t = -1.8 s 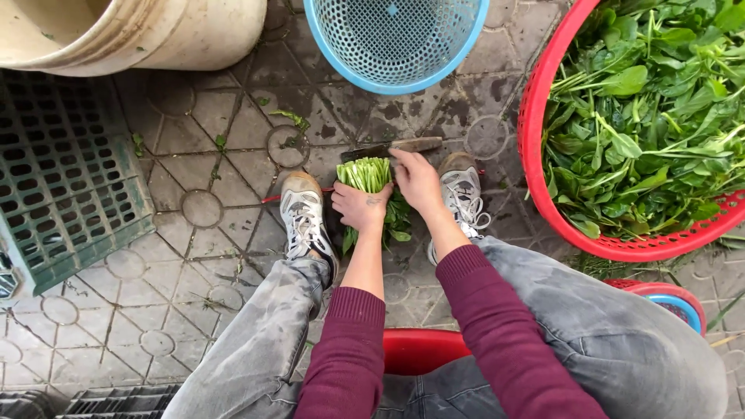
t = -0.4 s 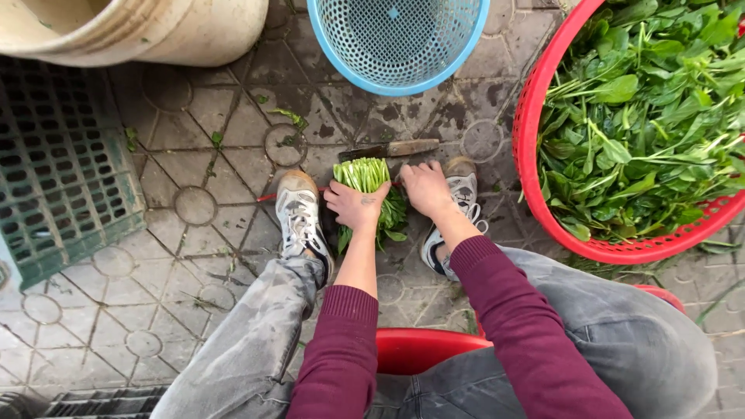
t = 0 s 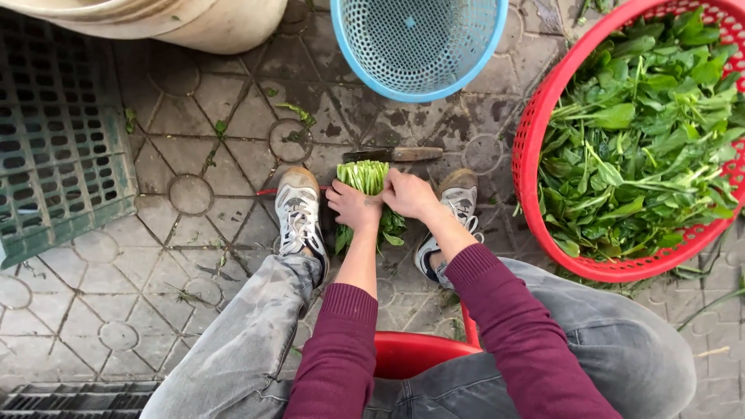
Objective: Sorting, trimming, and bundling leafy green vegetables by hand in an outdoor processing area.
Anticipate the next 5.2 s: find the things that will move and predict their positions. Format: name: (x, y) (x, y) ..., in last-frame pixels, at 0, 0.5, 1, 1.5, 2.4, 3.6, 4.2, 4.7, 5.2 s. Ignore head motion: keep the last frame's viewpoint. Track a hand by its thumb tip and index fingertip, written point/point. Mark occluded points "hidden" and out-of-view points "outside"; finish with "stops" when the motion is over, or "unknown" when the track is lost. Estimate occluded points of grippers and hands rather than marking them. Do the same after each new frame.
left hand: (385, 189)/(335, 183) (369, 196)/(336, 181) (370, 187)/(337, 182) (361, 189)/(337, 181) (378, 198)/(331, 186) (346, 194)/(342, 191) (340, 191)/(337, 190) (341, 195)/(340, 184) (345, 196)/(343, 188)
right hand: (383, 191)/(389, 186) (366, 184)/(373, 187) (361, 188)/(376, 192) (357, 186)/(369, 190) (377, 198)/(386, 196) (352, 198)/(366, 196) (351, 198)/(365, 196) (351, 196)/(366, 195) (344, 197)/(368, 192)

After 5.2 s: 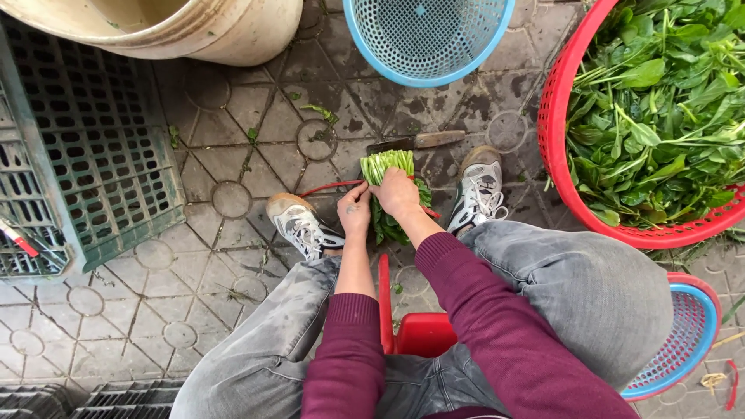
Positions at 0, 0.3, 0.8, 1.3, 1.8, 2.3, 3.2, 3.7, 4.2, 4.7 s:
bunch of leafy greens: (392, 190) (388, 195) (389, 195) (390, 194) (389, 194) (389, 194) (387, 192) (383, 198) (391, 169) (400, 168)
red plastic tie strip: (354, 183) (360, 184) (409, 181) (408, 181) (353, 186) (353, 186) (371, 185) (375, 191) (371, 173) (379, 173)
left hand: (369, 189)/(366, 181) (355, 178)/(356, 170) (365, 169)/(368, 154) (369, 170)/(369, 157) (343, 193)/(339, 190) (340, 196)/(337, 197) (392, 195)/(397, 191) (349, 189)/(341, 184) (394, 220)/(337, 199) (364, 196)/(355, 162)
right hand: (368, 189)/(391, 182) (368, 190)/(389, 183) (369, 190)/(388, 185) (365, 193)/(388, 184) (366, 192)/(387, 184) (366, 191)/(387, 183) (375, 185)/(390, 190) (382, 187)/(388, 189) (378, 194)/(383, 196) (379, 209)/(384, 195)

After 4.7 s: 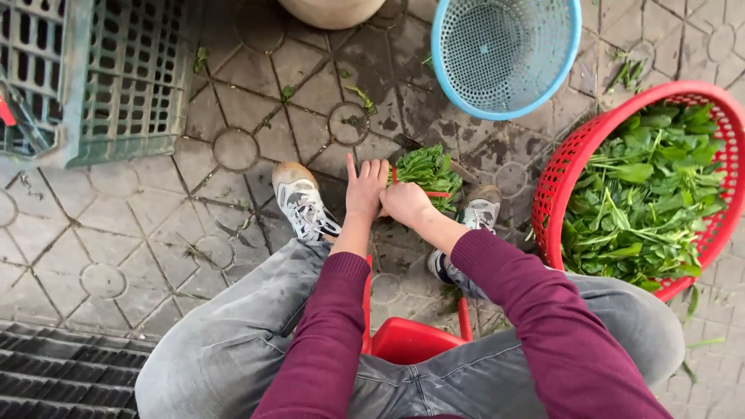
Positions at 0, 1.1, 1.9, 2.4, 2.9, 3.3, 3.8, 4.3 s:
bunch of leafy greens: (419, 180) (423, 187) (479, 270) (659, 266) (610, 331) (503, 238) (661, 304) (703, 281)
red plastic tie strip: (396, 178) (403, 191) outside (622, 374) outside outside outside (685, 400)
left hand: (377, 195)/(383, 160) (409, 216)/(384, 183) (561, 265)/(565, 268) (528, 276)/(523, 262) (558, 260)/(587, 228) (571, 272)/(576, 268) (577, 325)/(609, 313) (527, 262)/(547, 246)
right hand: (382, 212)/(391, 200) (414, 185)/(417, 188) outside/(683, 418) (676, 369)/(683, 370) outside outside outside outside

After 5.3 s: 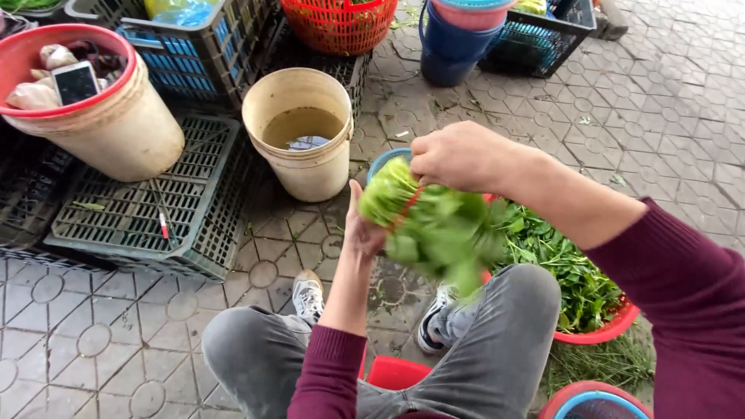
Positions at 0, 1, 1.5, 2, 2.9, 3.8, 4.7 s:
bunch of leafy greens: (428, 223) (381, 172) (408, 248) (385, 270) stops
red plastic tie strip: (406, 207) (397, 192) (389, 233) (382, 283) (375, 281) stops
left hand: (357, 180)/(396, 177) (415, 255)/(430, 255) (365, 231)/(382, 241) (399, 282)/(387, 302) (379, 289)/(379, 292) (369, 288)/(371, 284) (370, 289)/(372, 291)
right hand: (419, 184)/(425, 171) (404, 170)/(413, 172) (394, 223)/(401, 216) (382, 271)/(385, 274) (382, 303)/(382, 306) (375, 300)/(378, 301) (375, 300)/(373, 300)

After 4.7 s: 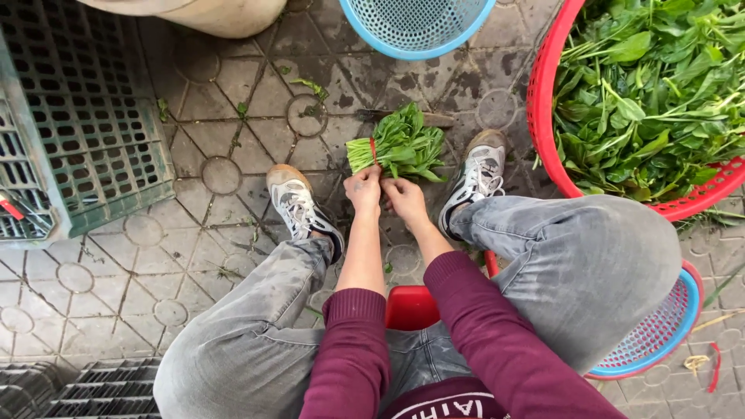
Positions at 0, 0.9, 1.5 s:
bunch of leafy greens: (396, 145) (389, 144) (340, 105)
red plastic tie strip: (374, 151) (385, 163) (345, 202)
left hand: (375, 169)/(378, 170) (380, 167)/(353, 163) (300, 233)/(306, 172)
right hand: (384, 185)/(381, 181) (399, 162)/(400, 163) (438, 282)/(437, 218)

